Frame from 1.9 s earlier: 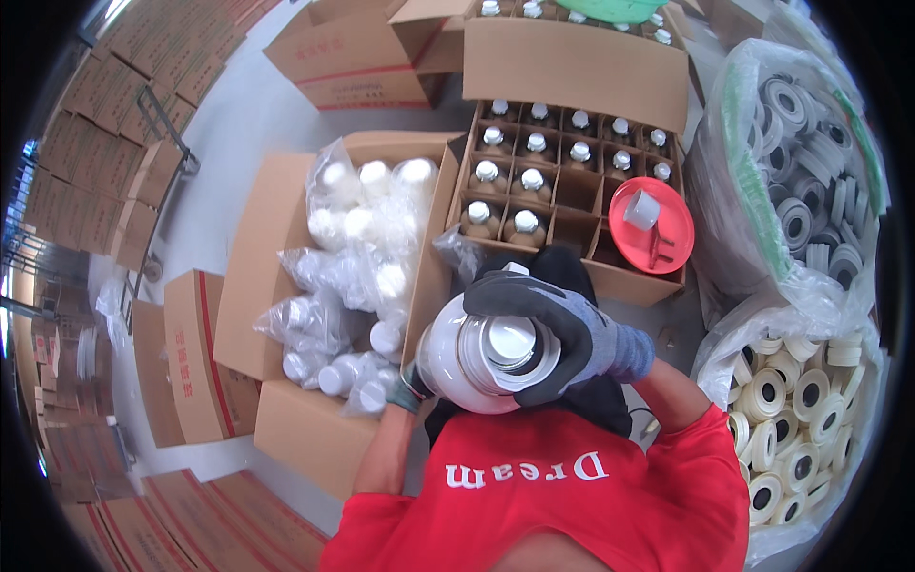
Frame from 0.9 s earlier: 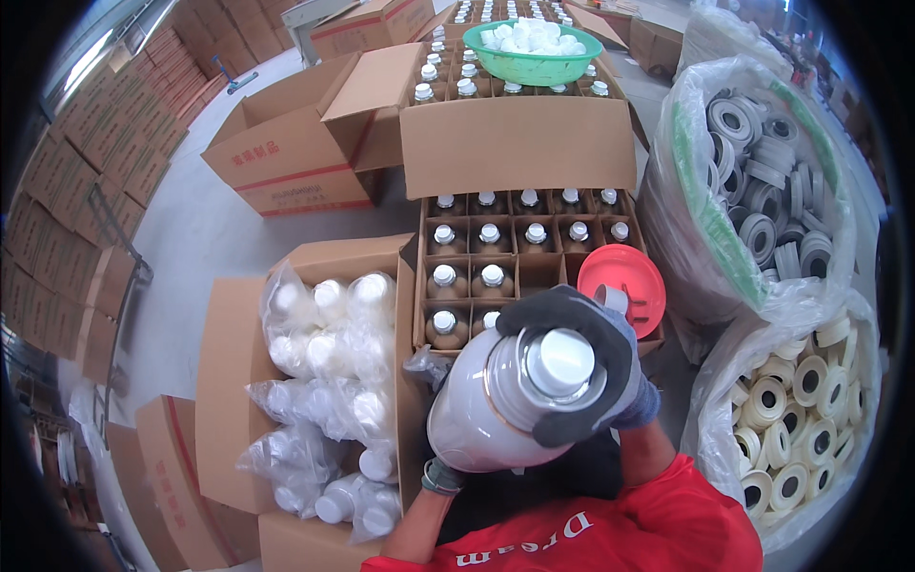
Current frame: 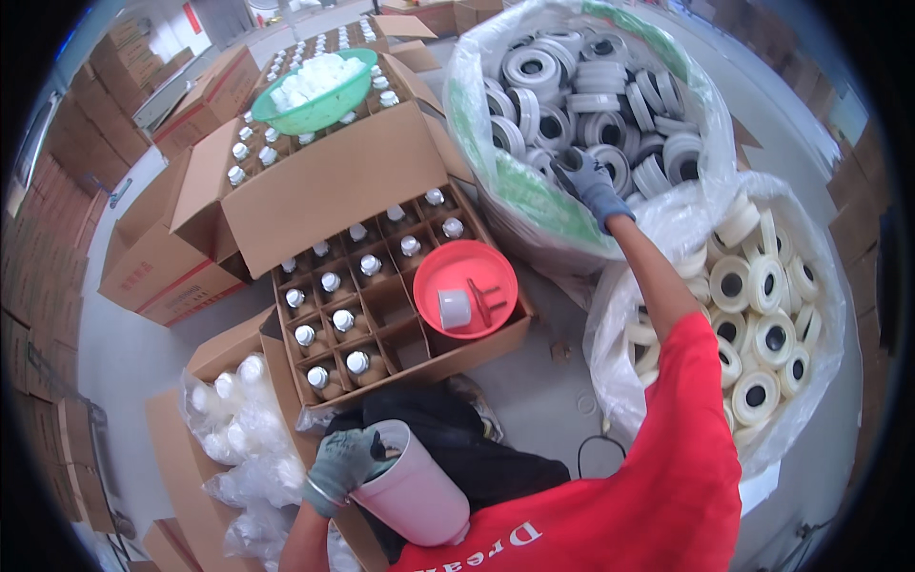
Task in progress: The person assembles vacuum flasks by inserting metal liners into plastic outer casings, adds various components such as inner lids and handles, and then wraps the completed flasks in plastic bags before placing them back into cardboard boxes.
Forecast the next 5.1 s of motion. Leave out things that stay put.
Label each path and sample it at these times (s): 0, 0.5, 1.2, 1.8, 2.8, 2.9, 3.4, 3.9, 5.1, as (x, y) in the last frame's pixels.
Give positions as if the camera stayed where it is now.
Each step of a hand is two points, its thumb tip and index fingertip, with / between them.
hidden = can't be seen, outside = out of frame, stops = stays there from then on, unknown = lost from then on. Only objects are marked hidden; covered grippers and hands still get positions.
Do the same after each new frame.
white flask casing with handle: (409, 485) (407, 489) (399, 502) (399, 502) (396, 502) (401, 507) (408, 504) (447, 495) (448, 495)
gray round base cap: hidden (563, 158) (296, 386) (319, 417) (374, 442) (386, 451) (391, 447) (490, 435) (508, 455)
shiny silver flask liner: (387, 452) (374, 456) (370, 464) (370, 464) hidden hidden hidden hidden hidden
left hand: (397, 459)/(373, 444) (380, 444)/(360, 445) (297, 401)/(279, 391) (335, 446)/(296, 406) (335, 453)/(344, 438) (355, 463)/(359, 444) (343, 444)/(346, 429) (401, 476)/(370, 457) (395, 467)/(389, 456)
right hand: (550, 166)/(559, 158) (556, 156)/(570, 144) (331, 398)/(297, 349) (373, 366)/(374, 370) (364, 419)/(362, 417) (384, 433)/(365, 424) (374, 443)/(350, 437) (500, 434)/(509, 432) (499, 446)/(464, 405)

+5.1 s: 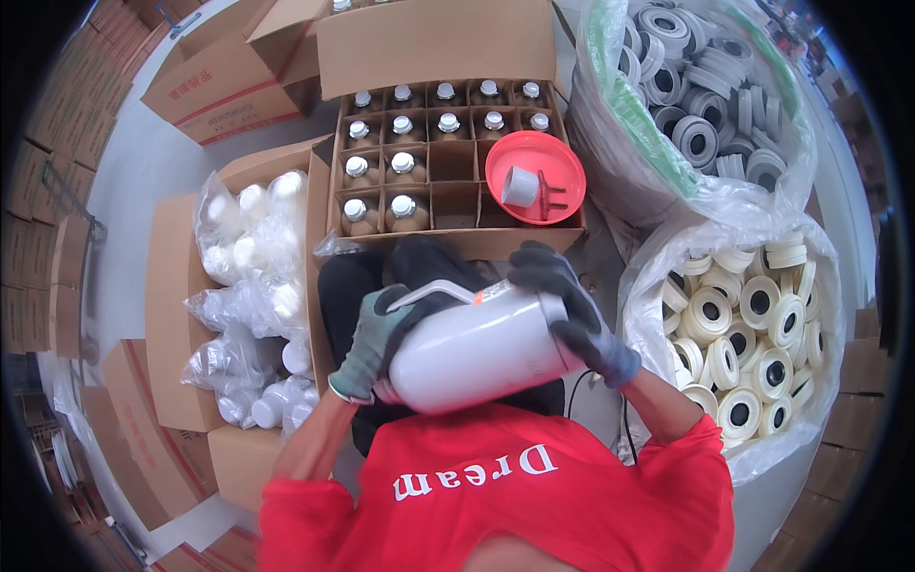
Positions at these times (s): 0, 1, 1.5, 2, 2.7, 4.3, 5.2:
white flask casing with handle: (479, 350) (466, 327) (458, 337) (331, 261) (340, 236) (468, 329) (440, 349)
gray round base cap: (558, 326) (548, 299) (464, 269) (242, 245) (239, 215) (479, 280) hidden
white cup lid: (520, 187) (520, 187) (520, 187) (518, 185) (466, 258) hidden (406, 265)
small red pronged wrench: (549, 194) (549, 194) (549, 194) (549, 194) (549, 194) (483, 233) (532, 183)
left hand: (418, 311)/(416, 297) (407, 308)/(403, 286) (401, 338)/(386, 303) (289, 301)/(307, 310) (300, 283)/(324, 255) (435, 348)/(410, 312) (449, 386)/(461, 367)
right hand: (556, 311)/(531, 259) (532, 253)/(512, 230) (449, 296)/(411, 257) (527, 212)/(517, 162) (476, 252)/(463, 242) (495, 261)/(485, 240) (398, 204)/(399, 198)

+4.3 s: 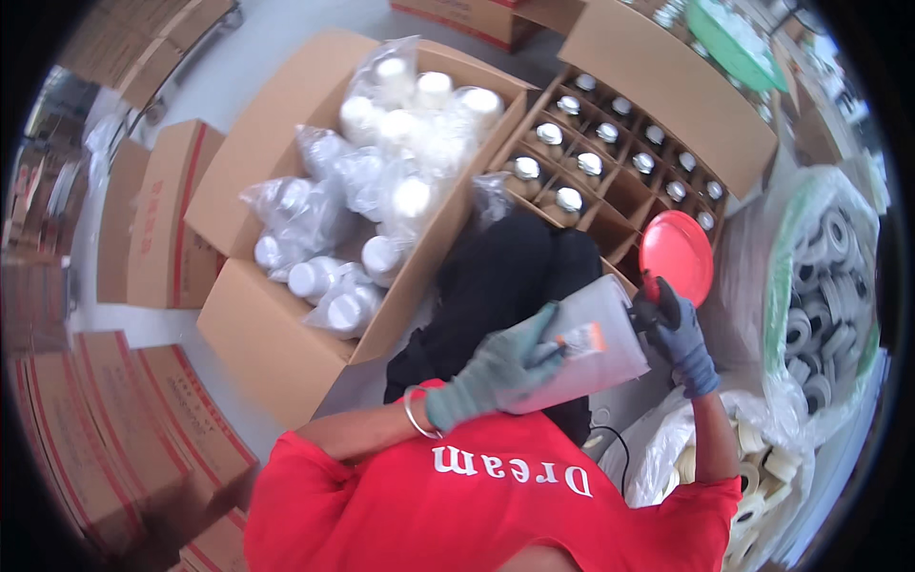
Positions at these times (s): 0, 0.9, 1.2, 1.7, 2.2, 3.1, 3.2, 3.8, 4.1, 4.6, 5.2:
white flask casing with handle: (572, 347) (533, 346) (533, 346) (533, 346) (533, 346) (533, 346) (533, 346) (533, 346) (509, 344) (347, 281) (335, 228)
white cup lid: hidden (574, 263) (574, 263) (574, 263) (574, 263) (574, 263) (574, 263) (574, 263) (538, 260) (256, 291) (331, 218)
small red pronged wrench: (650, 287) (670, 258) stops
clear plastic bag: (347, 300) (347, 300) (333, 299) (371, 247) (463, 203) (510, 164) (510, 166) (522, 296) (525, 320) (337, 290) (336, 225)
left hand: (553, 350)/(550, 303) (557, 395)/(579, 386) (392, 264)/(380, 239) (358, 151)/(378, 154) (458, 118)/(499, 126) (497, 142)/(503, 139) (493, 141)/(501, 137) (455, 401)/(467, 372) (498, 329)/(490, 289) (324, 334)/(331, 315) (373, 260)/(356, 260)
right hand: (640, 314)/(640, 291) (567, 195)/(568, 189) (515, 194)/(517, 193) (480, 184)/(467, 180) (554, 149)/(546, 152) (533, 185)/(529, 170) (546, 183)/(543, 170) (556, 438)/(543, 419) (539, 458)/(522, 443) (441, 269)/(433, 257) (482, 252)/(477, 229)

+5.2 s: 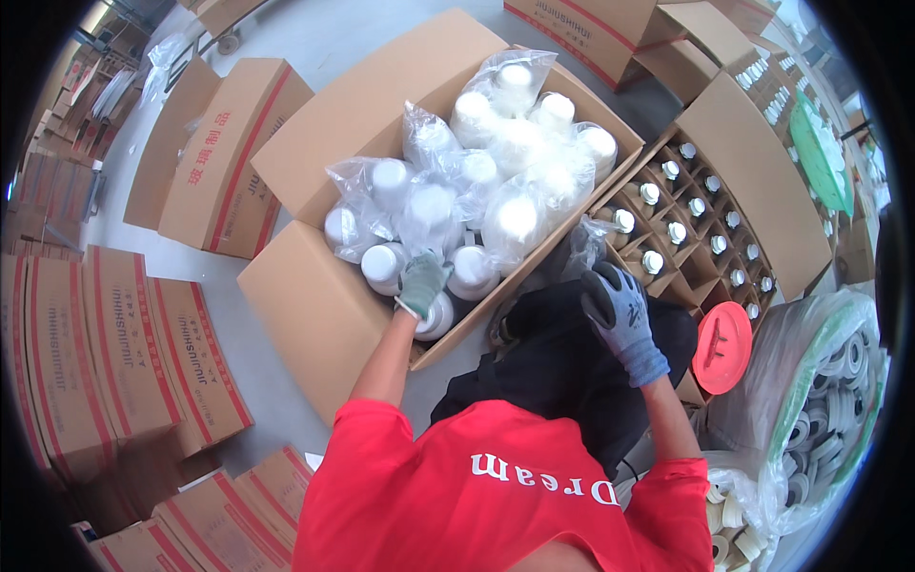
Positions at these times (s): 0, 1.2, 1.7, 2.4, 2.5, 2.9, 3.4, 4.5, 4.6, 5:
white flask casing with handle: (473, 276) (456, 271) (628, 311) (601, 380) (601, 380) (601, 380) (543, 382) (648, 309) (638, 323) (648, 316)
white cup lid: (470, 265) (727, 343) (710, 353) stops
shiny silver flask liner: (646, 265) (646, 265) (647, 264) (648, 263) (676, 260) (703, 269) (585, 420) (704, 319) (684, 331) hidden
left hand: (452, 266)/(433, 259) (473, 280)/(466, 240) (540, 403)/(547, 368) (636, 228)/(641, 223) (636, 220)/(636, 221) (717, 201)/(716, 186) (474, 365)/(500, 326) (582, 332)/(584, 304) (581, 321)/(583, 293) (663, 252)/(668, 235)
right hand: (587, 299)/(589, 277) (716, 339)/(728, 334) (727, 334)/(723, 281) (642, 269)/(656, 250) (681, 274)/(701, 256) (704, 373)/(729, 334) (607, 459)/(666, 401) (743, 340)/(789, 264) (723, 363)/(774, 274) (615, 420)/(664, 392)

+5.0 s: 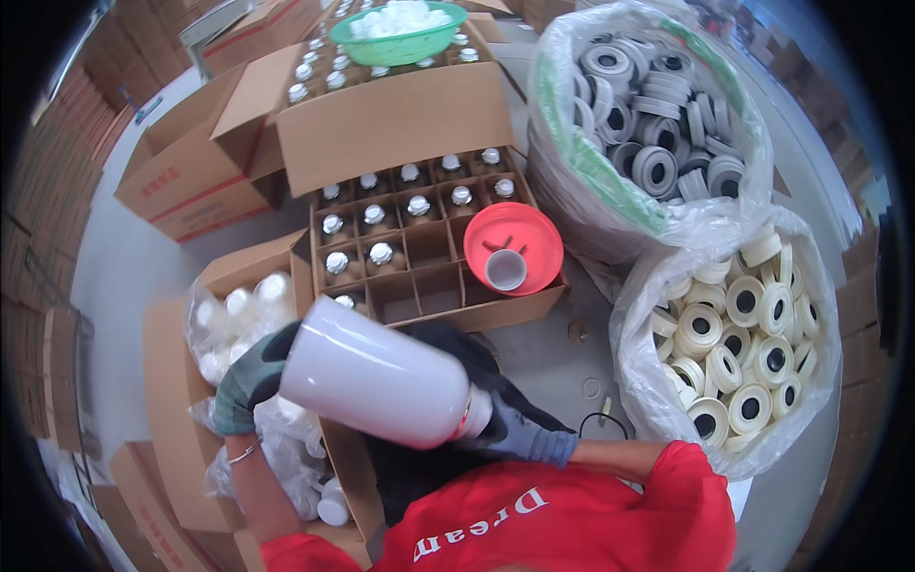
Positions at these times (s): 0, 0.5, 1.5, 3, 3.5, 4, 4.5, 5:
white flask casing with handle: (379, 376) (442, 420) (421, 450) (491, 437) (479, 430) (478, 459) (470, 471) (457, 433)
gray round base cap: hidden hidden (397, 291) (545, 374) (559, 381) (539, 416) (528, 437) (526, 381)
left hand: (305, 359)/(313, 327) (403, 401)/(420, 360) (398, 348)/(372, 278) (444, 444)/(435, 427) (432, 418)/(426, 401) (428, 420)/(432, 407) (444, 425)/(452, 406) (403, 407)/(402, 387)
right hand: (465, 443)/(470, 380) (577, 126)/(595, 115) (417, 329)/(381, 286) (520, 366)/(507, 358) (533, 377)/(526, 338) (556, 449)/(504, 391) (552, 461)/(487, 386) (518, 406)/(467, 316)

